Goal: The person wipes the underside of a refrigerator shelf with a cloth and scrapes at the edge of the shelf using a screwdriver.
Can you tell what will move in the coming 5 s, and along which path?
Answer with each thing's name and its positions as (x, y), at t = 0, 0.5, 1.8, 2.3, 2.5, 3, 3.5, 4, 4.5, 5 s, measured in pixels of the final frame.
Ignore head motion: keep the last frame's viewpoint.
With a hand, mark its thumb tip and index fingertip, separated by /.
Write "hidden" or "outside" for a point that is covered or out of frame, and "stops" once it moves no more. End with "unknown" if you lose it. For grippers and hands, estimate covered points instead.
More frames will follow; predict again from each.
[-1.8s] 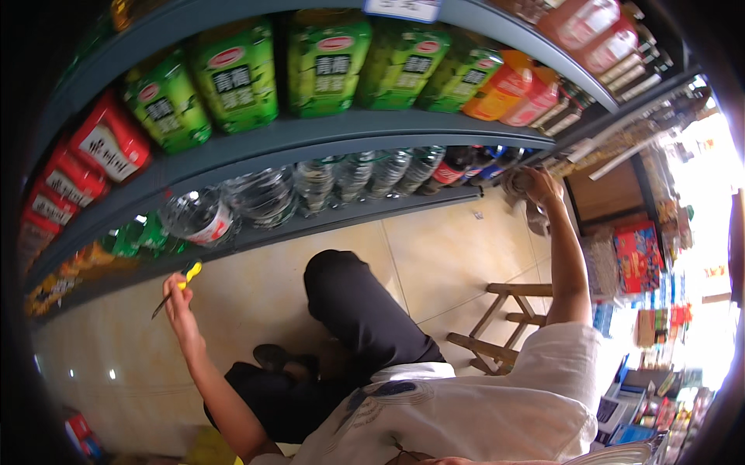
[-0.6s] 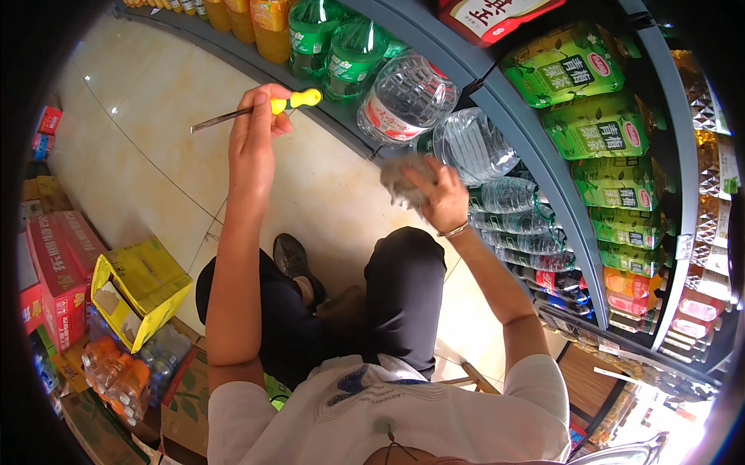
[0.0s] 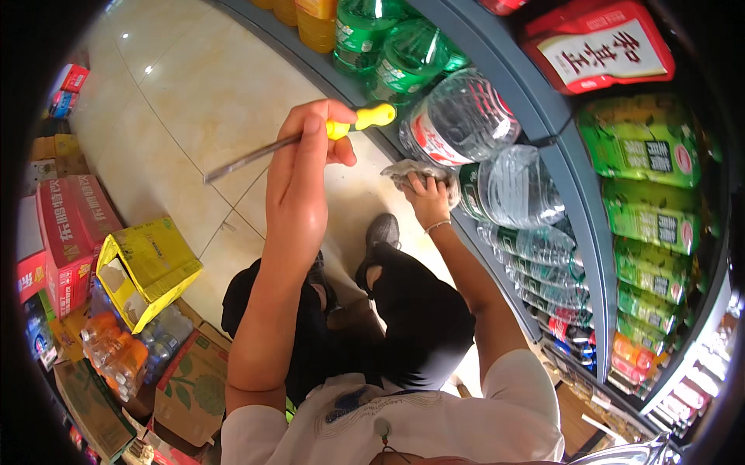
yellow and black screwdriver: (332, 129) (194, 133) (116, 171) (155, 93) (148, 122) (135, 106) (159, 43) outside (368, 96) (381, 147)
gray-brown cloth: (417, 177) (370, 166) (385, 177) (382, 177) (394, 222) (386, 267) (349, 247) (329, 219) (342, 158) (341, 187)
left hand: (309, 118)/(350, 119) (161, 134)/(207, 118) (99, 187)/(134, 159) (139, 91)/(161, 88) (136, 118)/(149, 114) (110, 102)/(135, 95) (146, 37)/(159, 38) outside (344, 77)/(365, 91) (376, 122)/(392, 146)
right hand: (410, 194)/(406, 186) (385, 173)/(365, 158) (398, 186)/(388, 174) (397, 200)/(388, 180) (402, 231)/(395, 215) (378, 279)/(372, 272) (321, 255)/(329, 252) (324, 217)/(334, 211) (341, 168)/(397, 124) (407, 158)/(381, 140)

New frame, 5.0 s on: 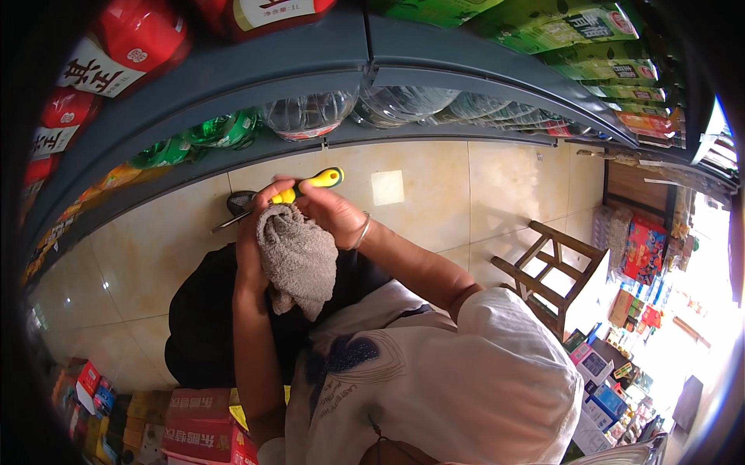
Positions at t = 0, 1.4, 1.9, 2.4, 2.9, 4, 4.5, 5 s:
yellow and black screwdriver: (285, 196) (436, 138) (438, 138) (387, 143) (403, 139) (369, 145) (434, 151) (443, 145)
left hand: (260, 194)/(290, 184) (240, 207)/(265, 198) (240, 208)/(262, 199) (237, 208)/(259, 199) (235, 211)/(259, 200) (237, 210)/(260, 200) (241, 206)/(263, 197) (246, 202)/(265, 192)
right hand: (307, 182)/(280, 185) (439, 129)/(442, 130) (434, 130)/(438, 131) (394, 134)/(397, 133) (412, 132)/(415, 132) (378, 136)/(384, 134) (451, 146)/(449, 149) (452, 138)/(455, 139)

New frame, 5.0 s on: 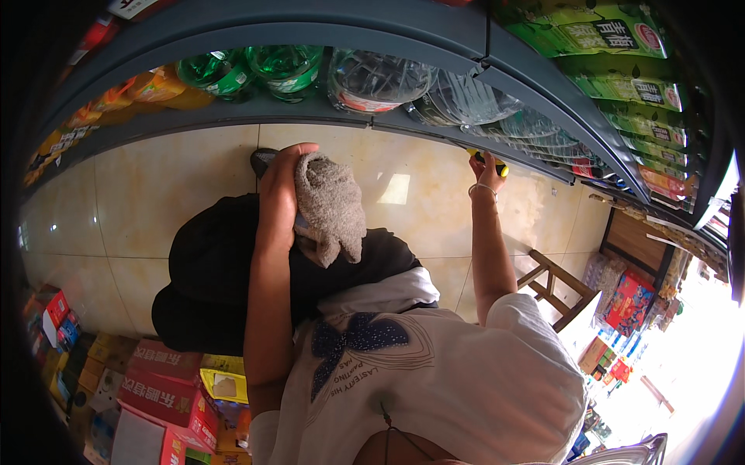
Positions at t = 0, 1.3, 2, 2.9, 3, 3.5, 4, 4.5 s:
yellow and black screwdriver: (475, 155) (448, 146) (513, 166) (402, 132) (401, 134) (388, 131) (203, 181) hidden
gray-brown cloth: (329, 207) (326, 209) (277, 204) (237, 209) (238, 209) (237, 210) (229, 214) (108, 228)
left hand: (291, 151)/(312, 147) (282, 152)/(307, 147) (206, 165)/(231, 145) (168, 189)/(191, 169) (170, 188)/(192, 167) (169, 189)/(192, 167) (160, 197)/(177, 177) (65, 233)/(73, 212)
right hand: (485, 150)/(487, 152) (466, 148)/(463, 148) (500, 156)/(507, 157) (414, 140)/(423, 134) (412, 144)/(420, 136) (403, 143)/(400, 125) (236, 184)/(220, 169) (367, 186)/(373, 186)

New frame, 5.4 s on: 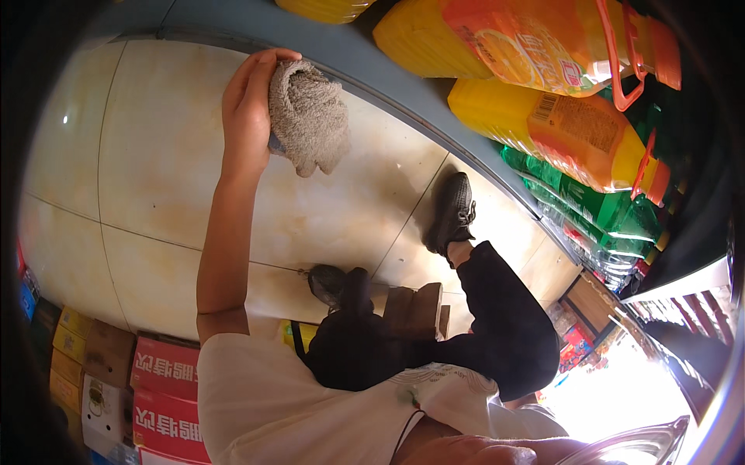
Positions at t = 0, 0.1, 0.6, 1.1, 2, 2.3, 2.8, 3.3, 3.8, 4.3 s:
yellow and black screwdriver: hidden hidden (445, 312) (454, 299) (501, 268) (517, 257) (517, 242) (545, 243) (547, 237) (531, 234)
gray-brown cloth: (309, 116) (301, 118) (263, 169) (275, 155) (256, 183) (277, 218) (398, 222) (390, 215) (380, 216) (372, 213)
small low wooden stool: (414, 312) (414, 312) (415, 309) (422, 301) hidden hidden hidden (499, 310) stops
left hand: (262, 57)/(292, 56) (259, 62)/(288, 62) (213, 134)/(235, 129) (226, 115)/(248, 111) (203, 160)/(219, 154) (238, 202)/(251, 196) (405, 173)/(399, 181) (404, 181)/(390, 186) (392, 183)/(379, 187) (387, 180)/(372, 181)
right hand: (468, 258)/(471, 260) (455, 245)/(459, 246) (437, 222)/(440, 224) (443, 238)/(445, 240) (514, 321)/(513, 322) (520, 266)/(517, 263) (521, 260)/(528, 250) (561, 257)/(557, 257) (563, 248)/(561, 249) (526, 248)/(535, 245)

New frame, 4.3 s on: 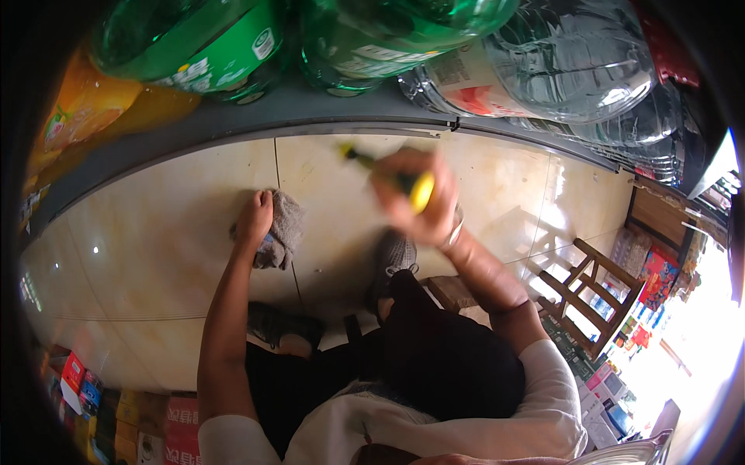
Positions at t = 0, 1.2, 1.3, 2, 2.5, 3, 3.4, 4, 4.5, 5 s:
yellow and black screwdriver: (355, 155) (426, 127) (367, 124) (295, 133) (304, 129) (416, 173) (410, 197) (340, 167) (445, 143) (438, 132)
gray-brown cloth: (277, 228) (273, 232) (258, 239) (223, 252) (229, 245) (212, 219) (262, 118) (178, 285) (179, 277) (179, 278)
left hand: (269, 189)/(265, 197) (259, 196)/(262, 203) (239, 202)/(244, 207) (173, 248)/(183, 246) (176, 236)/(184, 235) (226, 210)/(198, 188) (298, 131)/(302, 112) (176, 276)/(161, 269) (180, 265)/(163, 258) (178, 266)/(162, 260)
right hand: (369, 185)/(384, 168) (469, 124)/(468, 128) (408, 123)/(414, 124) (339, 129)/(348, 129) (347, 130)/(354, 125) (456, 178)/(455, 185) (451, 199)/(450, 205) (387, 172)/(392, 164) (488, 155)/(489, 162) (479, 132)/(484, 141)

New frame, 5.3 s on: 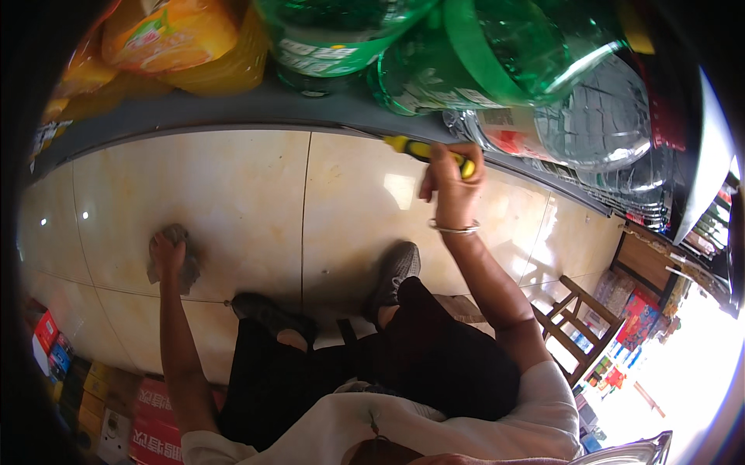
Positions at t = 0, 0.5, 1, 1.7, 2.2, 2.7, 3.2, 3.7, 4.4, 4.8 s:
yellow and black screwdriver: (398, 143) (376, 181) (448, 158) (252, 258) (413, 172) (432, 160) (346, 132) (414, 183) (503, 182) (498, 165)
gray-brown cloth: (177, 256) (177, 257) (176, 257) (175, 252) (175, 257) (175, 256) (175, 255) (269, 199) (275, 186) (282, 188)
left hand: (177, 242)/(161, 234) (178, 241)/(160, 234) (179, 243)/(163, 236) (179, 239)/(161, 232) (180, 240)/(160, 233) (181, 241)/(160, 235) (176, 241)/(164, 232) (257, 202)/(261, 129) (266, 192)/(262, 123) (273, 193)/(265, 123)
right hand: (434, 145)/(442, 156) (423, 196)/(426, 187) (486, 164)/(487, 170) (305, 277)/(306, 259) (448, 188)/(448, 183) (467, 171)/(467, 173) (379, 136)/(385, 136) (454, 201)/(455, 197) (531, 192)/(532, 196) (522, 164)/(525, 170)

